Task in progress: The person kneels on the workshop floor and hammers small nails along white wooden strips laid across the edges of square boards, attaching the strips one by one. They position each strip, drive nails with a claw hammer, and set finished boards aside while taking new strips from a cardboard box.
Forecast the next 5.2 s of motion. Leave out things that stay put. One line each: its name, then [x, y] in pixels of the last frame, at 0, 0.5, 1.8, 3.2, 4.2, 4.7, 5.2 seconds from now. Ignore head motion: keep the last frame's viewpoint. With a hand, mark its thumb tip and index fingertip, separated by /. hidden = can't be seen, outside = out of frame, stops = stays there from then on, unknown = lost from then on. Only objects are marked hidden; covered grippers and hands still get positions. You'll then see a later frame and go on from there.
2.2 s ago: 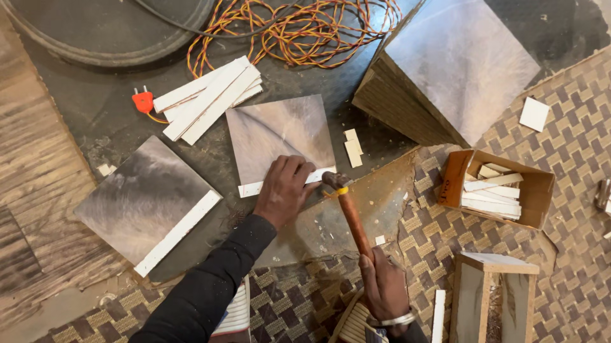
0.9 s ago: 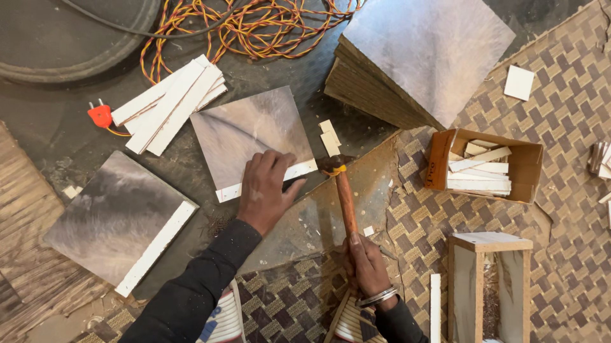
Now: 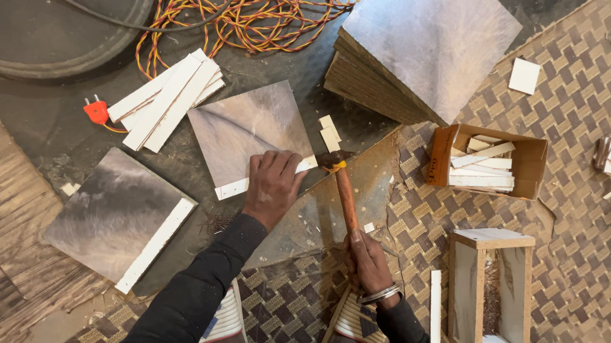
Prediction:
wooden-handled hammer: [347, 203] [350, 205] [361, 218] [354, 218] [339, 213] [352, 213] [344, 210]
left hand: [305, 173]/[298, 157] [310, 179]/[305, 164] [320, 193]/[316, 179] [301, 186]/[296, 173] [291, 184]/[283, 170] [289, 180]/[280, 167] [284, 175]/[276, 161]
right hand: [357, 233]/[346, 251] [359, 235]/[353, 253] [378, 255]/[386, 252] [360, 245]/[369, 245] [355, 248]/[361, 250] [363, 248]/[363, 240] [357, 245]/[359, 248]

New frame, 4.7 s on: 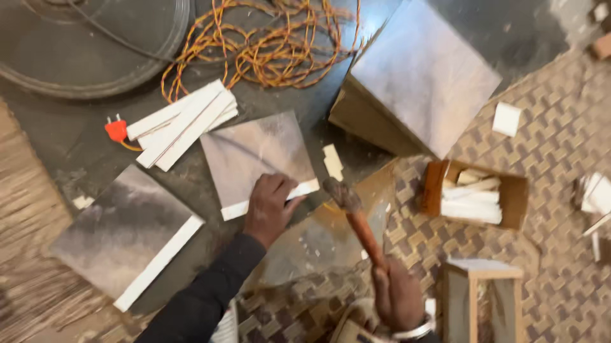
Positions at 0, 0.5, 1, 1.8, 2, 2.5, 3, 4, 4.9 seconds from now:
wooden-handled hammer: [364, 232] [353, 230] [345, 228] [340, 232] [340, 228] [328, 233] [327, 232] [337, 239] [329, 241]
left hand: [302, 197]/[295, 183] [297, 192]/[290, 177] [291, 192]/[285, 177] [286, 192]/[281, 179] [285, 194]/[280, 182] [282, 196]/[279, 193] [286, 197]/[283, 196] [285, 204]/[277, 192] [278, 210]/[274, 194]
right hand: [375, 267]/[375, 259] [366, 265]/[367, 269] [358, 260]/[355, 269] [348, 258]/[353, 259] [350, 260]/[353, 261] [339, 262]/[343, 267] [338, 263]/[341, 271] [347, 270]/[348, 273] [336, 272]/[336, 275]

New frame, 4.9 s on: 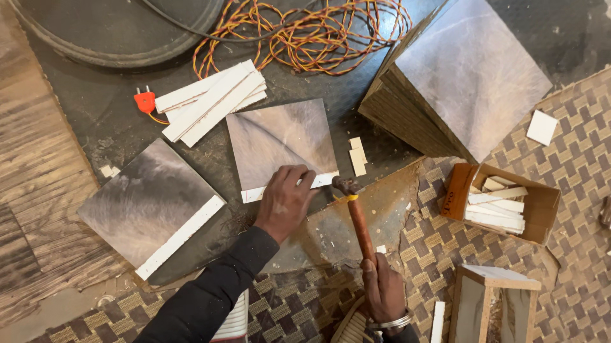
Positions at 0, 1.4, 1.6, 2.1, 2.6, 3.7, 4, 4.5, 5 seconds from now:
wooden-handled hammer: [361, 229] [358, 229] [375, 234] [376, 248] [357, 224] [387, 239] [406, 251] [429, 261] [429, 261]
left hand: [313, 191]/[311, 174] [315, 190]/[314, 175] [316, 188]/[315, 175] [314, 190]/[315, 176] [313, 191]/[315, 177] [303, 214]/[298, 172] [242, 212]/[226, 182] [252, 200]/[246, 179] [261, 217]/[234, 168]
right hand: [368, 261]/[365, 264] [374, 259]/[371, 264] [381, 266]/[376, 269] [380, 265]/[372, 256] [373, 252]/[373, 259] [393, 272]/[384, 287] [412, 279]/[404, 292] [386, 202]/[397, 191] [365, 176]/[375, 163]

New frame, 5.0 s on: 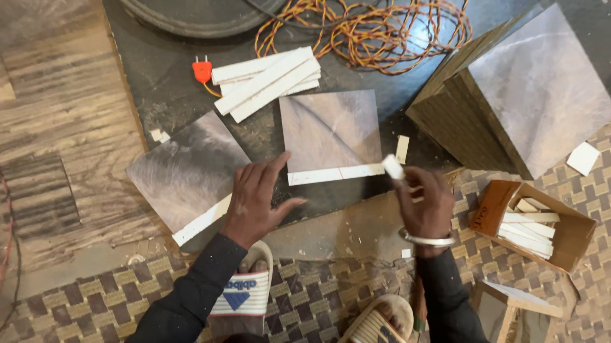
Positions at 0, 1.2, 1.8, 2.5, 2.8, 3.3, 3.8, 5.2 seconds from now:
wooden-handled hammer: [420, 291] [420, 291] [420, 291] [420, 291] [420, 291] [420, 291] [420, 291] [443, 260]
small pale wooden spacer piece: [393, 168] [284, 179] [307, 181] hidden hidden hidden hidden hidden
left hand: [301, 200]/[288, 153] [283, 192]/[278, 171] [302, 187]/[296, 158] [306, 184]/[302, 166] [301, 185]/[300, 164] [291, 187]/[297, 168] [299, 187]/[298, 160] [297, 184]/[298, 167]
right hand: [394, 178]/[405, 168] [333, 180]/[331, 164] [332, 180]/[331, 161] [329, 180]/[328, 163] [328, 181]/[326, 164] [328, 182]/[325, 165] [330, 182]/[327, 165] [420, 279]/[453, 266]

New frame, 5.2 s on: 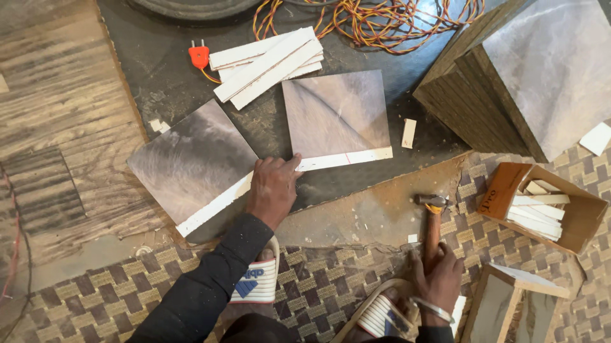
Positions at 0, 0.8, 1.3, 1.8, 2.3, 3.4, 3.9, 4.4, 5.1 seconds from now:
wooden-handled hammer: [432, 237] [352, 208] [360, 205] [357, 200] [356, 200] [354, 200] [354, 199] [355, 200] [360, 207]
left hand: [299, 172]/[299, 156] [298, 171]/[300, 155] [300, 168]/[300, 152] [301, 171]/[292, 137] [297, 168]/[284, 159] [299, 186]/[289, 162] [295, 175]/[285, 153] [300, 163]/[298, 147] [300, 165]/[296, 148]
right hand: [413, 255]/[443, 244] [353, 244]/[352, 238] [360, 239]/[358, 236] [354, 234]/[363, 237] [352, 233]/[361, 238] [349, 235]/[357, 240] [350, 233]/[357, 236] [349, 235]/[356, 239] [359, 239]/[362, 243]

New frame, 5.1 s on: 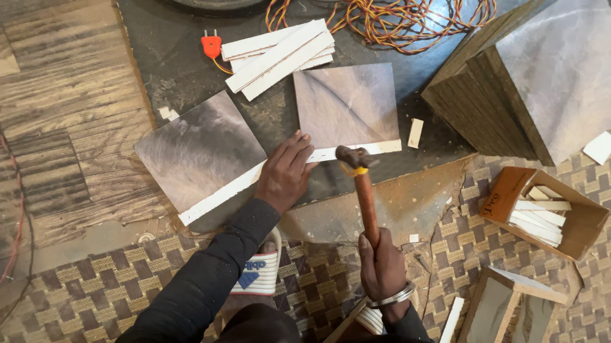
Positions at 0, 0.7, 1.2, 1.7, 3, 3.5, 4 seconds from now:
wooden-handled hammer: [368, 205] [370, 213] [353, 204] [368, 200] [378, 214] [357, 198] [355, 192]
right hand: [365, 235]/[367, 239] [368, 238]/[377, 236] [358, 232]/[366, 236] [366, 236]/[373, 236] [372, 230]/[378, 232] [358, 227]/[367, 225] [361, 228]/[368, 228]

